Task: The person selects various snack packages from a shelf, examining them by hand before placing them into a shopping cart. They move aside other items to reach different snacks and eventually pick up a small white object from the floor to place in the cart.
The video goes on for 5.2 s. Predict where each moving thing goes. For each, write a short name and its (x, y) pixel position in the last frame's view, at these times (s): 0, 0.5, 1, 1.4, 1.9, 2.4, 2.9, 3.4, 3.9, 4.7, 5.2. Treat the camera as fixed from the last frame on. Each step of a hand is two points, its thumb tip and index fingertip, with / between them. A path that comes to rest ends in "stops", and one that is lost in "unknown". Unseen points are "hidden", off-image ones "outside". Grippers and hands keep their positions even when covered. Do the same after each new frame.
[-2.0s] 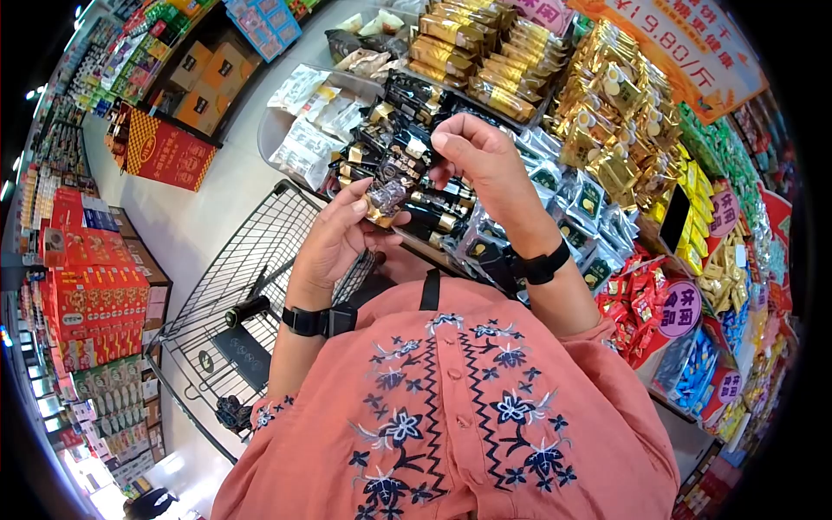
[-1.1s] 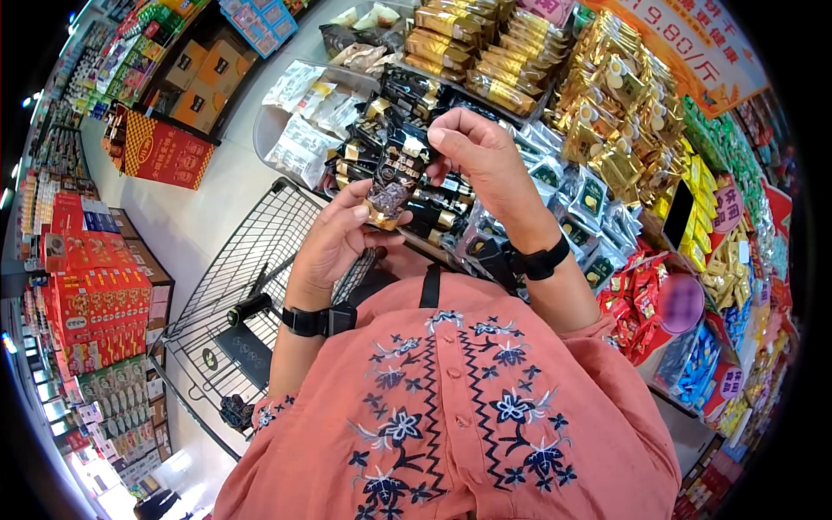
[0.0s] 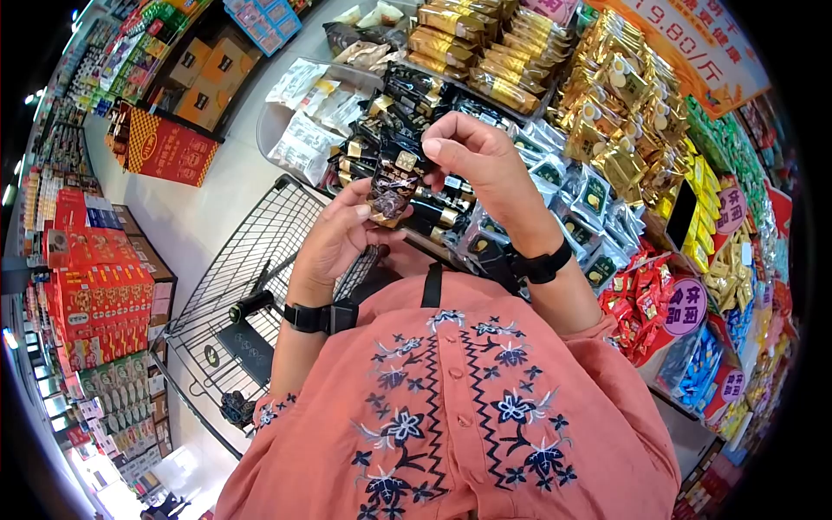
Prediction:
black and gold snack packet: (397, 181) (392, 185) (394, 184) (392, 192) (387, 216) (364, 191) (360, 195) (360, 195) (355, 191) stops
white printed snack bag: (304, 147) (304, 147) (304, 147) (304, 147) (304, 147) (304, 147) (304, 147) (304, 147) (304, 147) (292, 144) (289, 140)
left hand: (366, 202)/(384, 181) (364, 209)/(380, 183) (358, 208)/(378, 188) (349, 205)/(379, 193) (372, 230)/(381, 221) (343, 207)/(346, 185) (332, 197)/(341, 176) (337, 198)/(342, 173) (321, 178)/(322, 167) (311, 163)/(308, 128) (301, 157)/(300, 122)
right hand: (432, 142)/(428, 148) (424, 148)/(421, 152) (431, 138)/(428, 143) (427, 144)/(413, 143) (420, 193)/(408, 182) (444, 187)/(441, 178) (413, 190)/(418, 184) (365, 209)/(367, 191) stops

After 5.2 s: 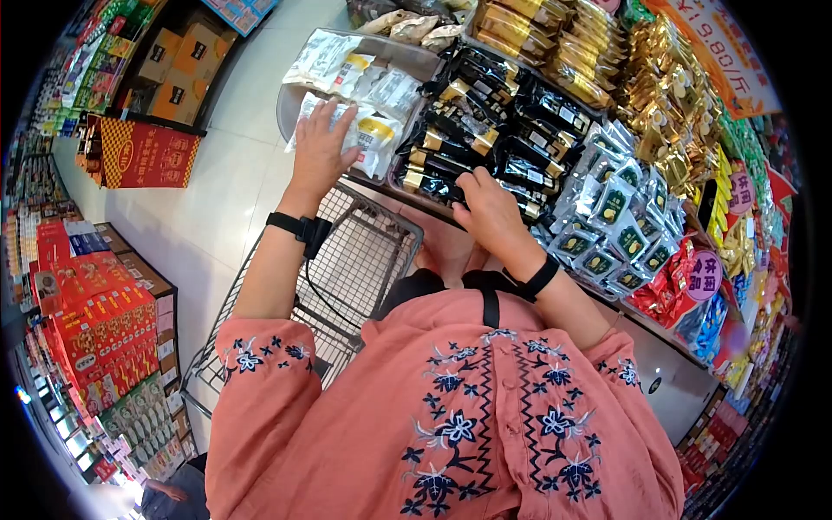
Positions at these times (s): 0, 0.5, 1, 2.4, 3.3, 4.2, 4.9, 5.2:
white snack bag with yellow and red label: (373, 143) (375, 145) (382, 142) (390, 134) (390, 151) stops
left hand: (354, 149)/(355, 108) (363, 139)/(366, 107) (385, 145)/(401, 121) (393, 170)/(382, 147) (328, 140)/(307, 112) (334, 137)/(306, 109) (346, 156)/(316, 124) (348, 151)/(317, 123)

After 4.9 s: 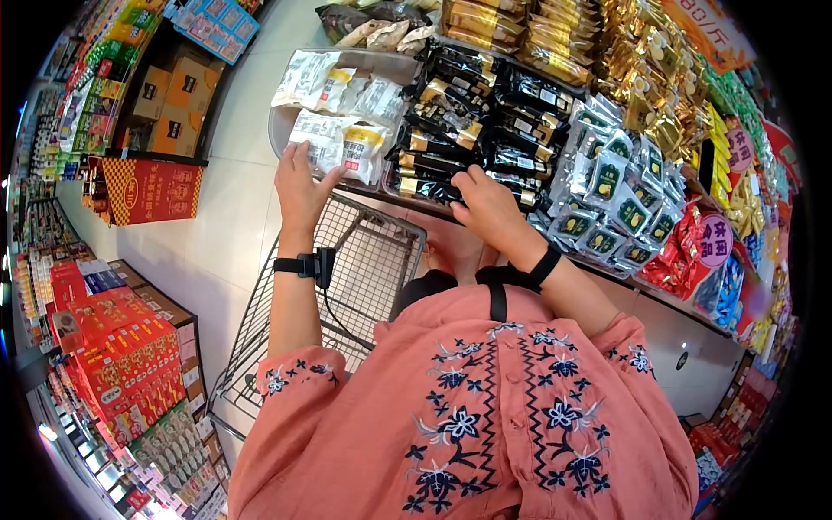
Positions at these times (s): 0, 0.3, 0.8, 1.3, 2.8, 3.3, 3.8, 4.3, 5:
black and gold snack packet: (425, 188) (425, 188) (425, 188) (425, 188) (432, 187) (428, 189) (438, 176) stops
left hand: (339, 168)/(305, 142) (340, 163)/(306, 140) (345, 174)/(317, 154) (340, 171)/(310, 152) (385, 179)/(399, 180) (378, 179)/(394, 171) (394, 204)/(401, 188) (398, 211)/(403, 194) (394, 201)/(407, 194)

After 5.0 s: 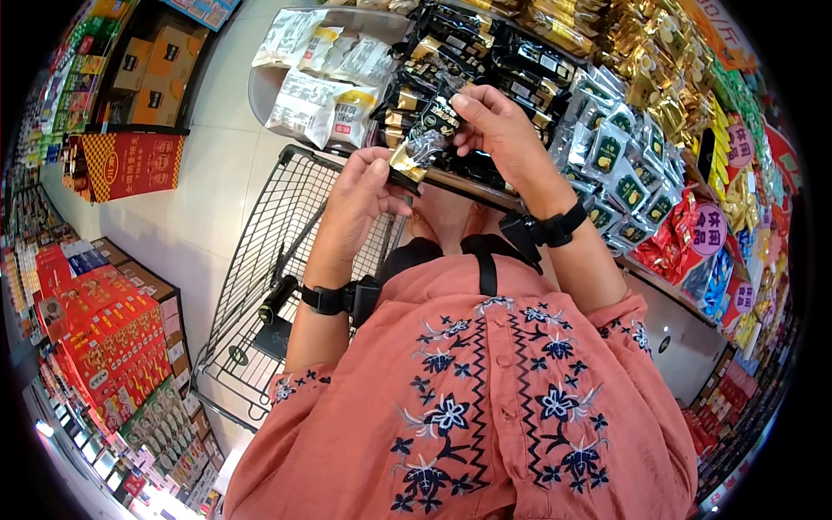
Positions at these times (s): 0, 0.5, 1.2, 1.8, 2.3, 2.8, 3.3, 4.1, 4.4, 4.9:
left hand: (379, 159)/(394, 153) (376, 156)/(415, 161) (363, 147)/(419, 158) (363, 147)/(419, 163) (361, 151)/(414, 161) (360, 155)/(413, 163) (388, 164)/(404, 155) (397, 138)/(388, 118) (390, 154)/(376, 133) (398, 151)/(402, 157)
right hand: (460, 98)/(455, 101) (442, 101)/(438, 97) (442, 98)/(447, 120) (446, 98)/(452, 122) (450, 102)/(453, 126) (451, 106)/(454, 131) (464, 131)/(450, 135) (463, 150)/(462, 123) (450, 159)/(446, 135) (449, 138)/(455, 122)

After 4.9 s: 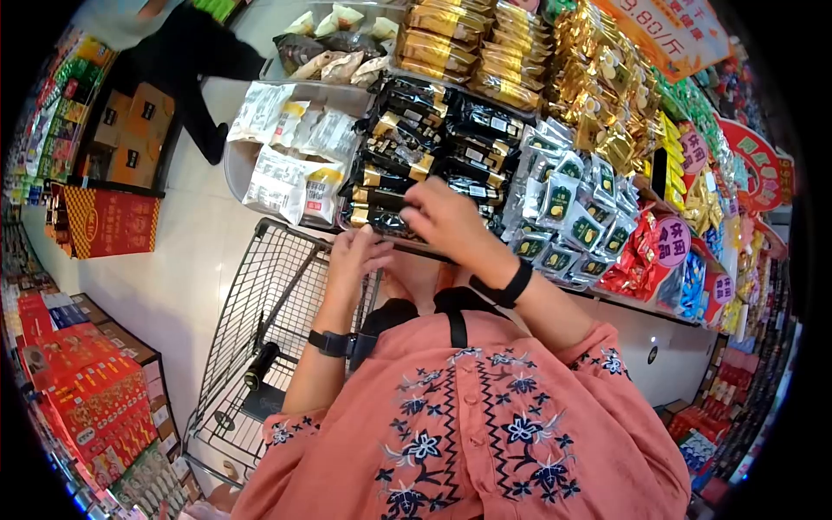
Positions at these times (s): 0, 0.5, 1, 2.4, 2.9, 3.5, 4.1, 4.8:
bunch of black and gold snack packets: (390, 175) (389, 177) (381, 195) (378, 223) (385, 204) (343, 246) (299, 305) (341, 277)
left hand: (367, 227)/(370, 230) (361, 229)/(370, 227) (369, 222)/(378, 223) (362, 221)/(374, 207) (366, 204)/(380, 194) (311, 259)/(327, 228) (271, 300)/(289, 291) (326, 259)/(327, 261)
right hand: (411, 213)/(415, 198) (403, 140)/(413, 127) (384, 175)/(401, 141) (389, 240)/(392, 202) (394, 209)/(392, 198) (353, 270)/(346, 228) (298, 313)/(301, 297) (334, 292)/(343, 296)

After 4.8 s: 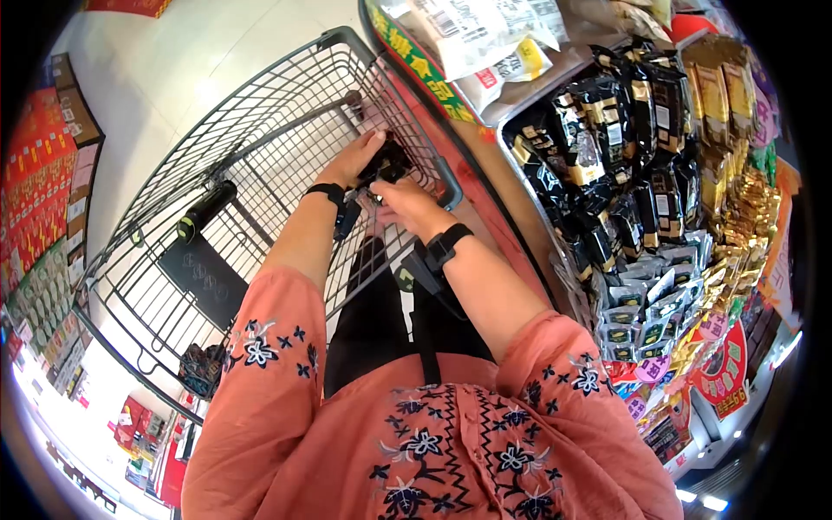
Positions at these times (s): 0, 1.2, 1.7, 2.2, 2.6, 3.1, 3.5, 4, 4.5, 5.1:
bunch of black and gold snack packets: (385, 165) (451, 217) stops
large bunch of black snack packets: (701, 277) (701, 277) (678, 257) (678, 258) (682, 261) (684, 259) (686, 262) (684, 256) (693, 273) (732, 317)
left hand: (387, 133)/(375, 132) (710, 252)/(732, 224) (695, 221)/(697, 194) (689, 211)/(690, 179) (691, 232)/(686, 179) (681, 239)/(681, 169) (689, 256)/(684, 179) (690, 249)/(671, 183) (700, 265)/(688, 194) (731, 308)/(741, 232)
right hand: (369, 183)/(372, 191) (630, 281)/(613, 246) (648, 275)/(621, 236) (650, 265)/(641, 255) (657, 261)/(641, 249) (667, 262)/(645, 249) (666, 260)/(643, 241) (663, 259)/(645, 239) (668, 265)/(651, 247) (684, 301)/(679, 266)

